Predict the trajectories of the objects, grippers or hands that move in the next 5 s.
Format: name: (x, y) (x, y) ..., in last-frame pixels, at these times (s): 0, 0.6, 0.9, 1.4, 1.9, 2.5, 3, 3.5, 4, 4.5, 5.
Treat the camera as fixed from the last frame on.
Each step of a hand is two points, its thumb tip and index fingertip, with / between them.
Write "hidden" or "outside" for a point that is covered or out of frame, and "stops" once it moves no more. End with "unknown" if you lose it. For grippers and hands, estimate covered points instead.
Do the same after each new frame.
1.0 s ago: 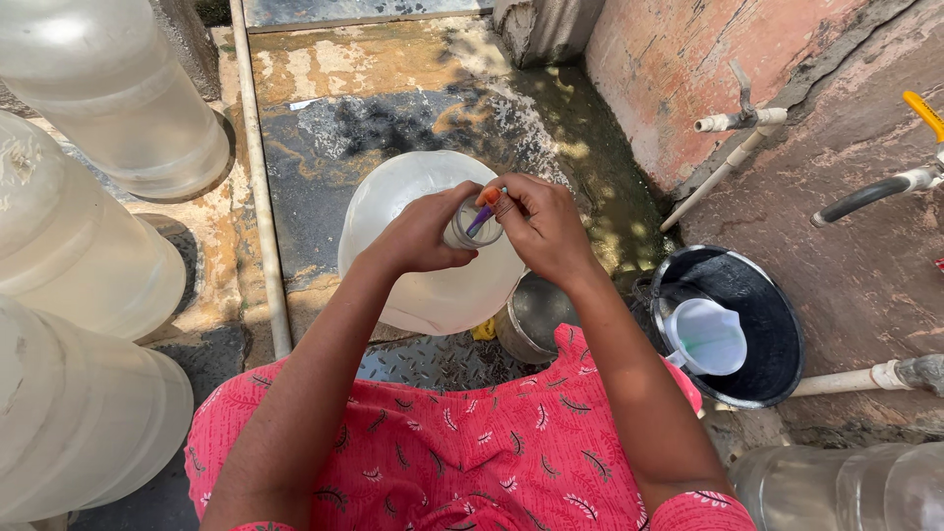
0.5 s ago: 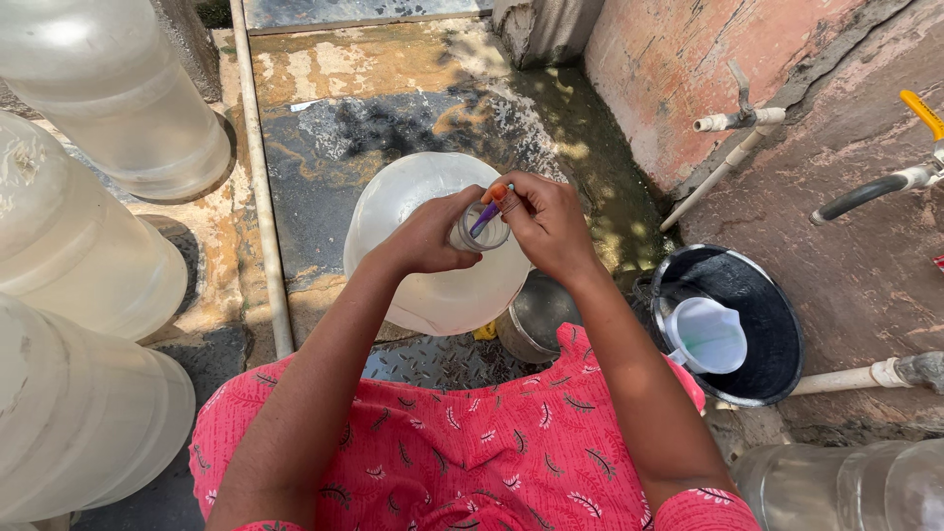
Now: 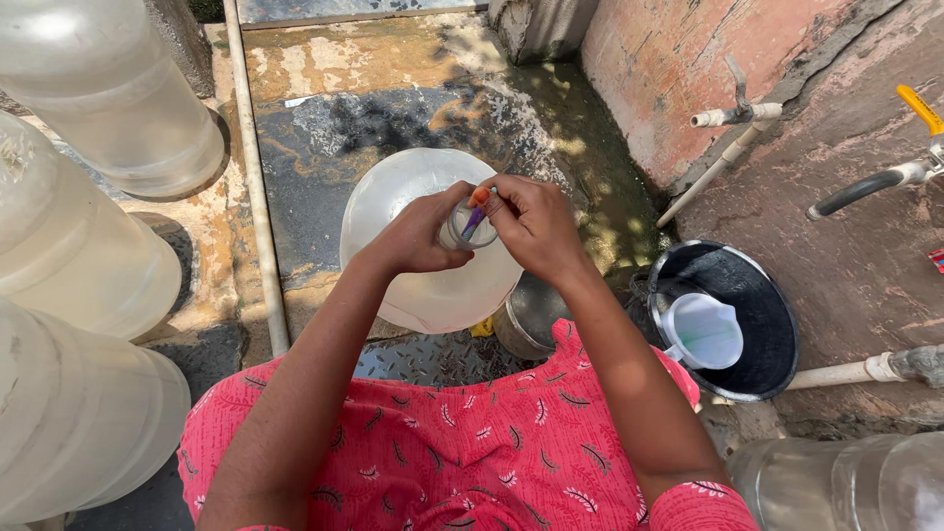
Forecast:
purple toothbrush: (476, 215) (470, 215) (507, 212) (502, 205) (498, 207) (519, 220) (501, 230) (492, 246) (502, 236) (511, 226) (496, 228)
left hand: (465, 260)/(476, 201) (487, 247)/(465, 187) (465, 270)/(478, 208) (466, 257)/(476, 198) (464, 258)/(476, 203) (461, 256)/(476, 207) (462, 260)/(479, 207) (466, 269)/(488, 218) (471, 271)/(494, 219) stops
right hand: (482, 188)/(482, 188) (473, 193)/(470, 192) (530, 179)/(519, 189) (529, 176)/(519, 182) (524, 183)/(515, 189) (538, 204)/(534, 208) (517, 227)/(521, 229) (508, 232)/(512, 242) (499, 238)/(514, 247) (524, 208)/(540, 238) (515, 229)/(538, 248)

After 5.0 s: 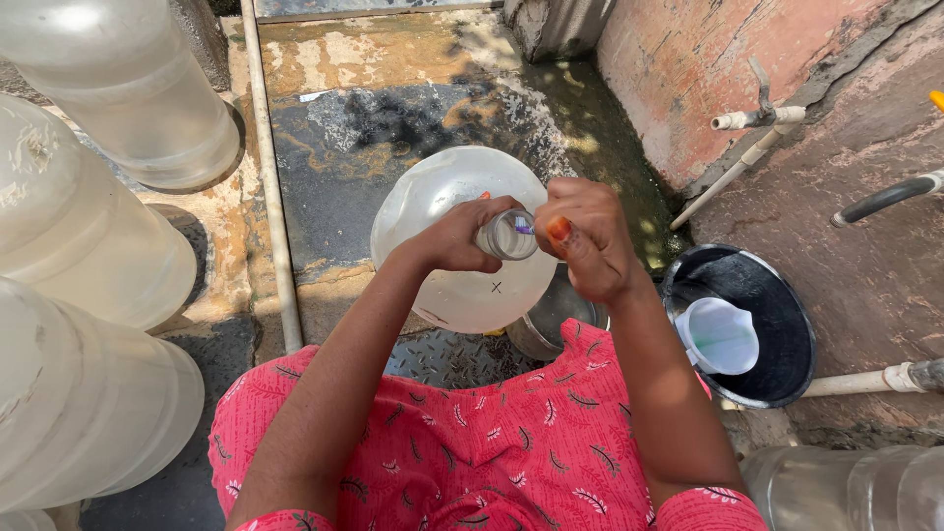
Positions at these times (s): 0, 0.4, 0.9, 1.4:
right hand: (552, 229)/(570, 248) (488, 223)/(512, 238) (485, 230)/(508, 245) (516, 190)/(524, 229)

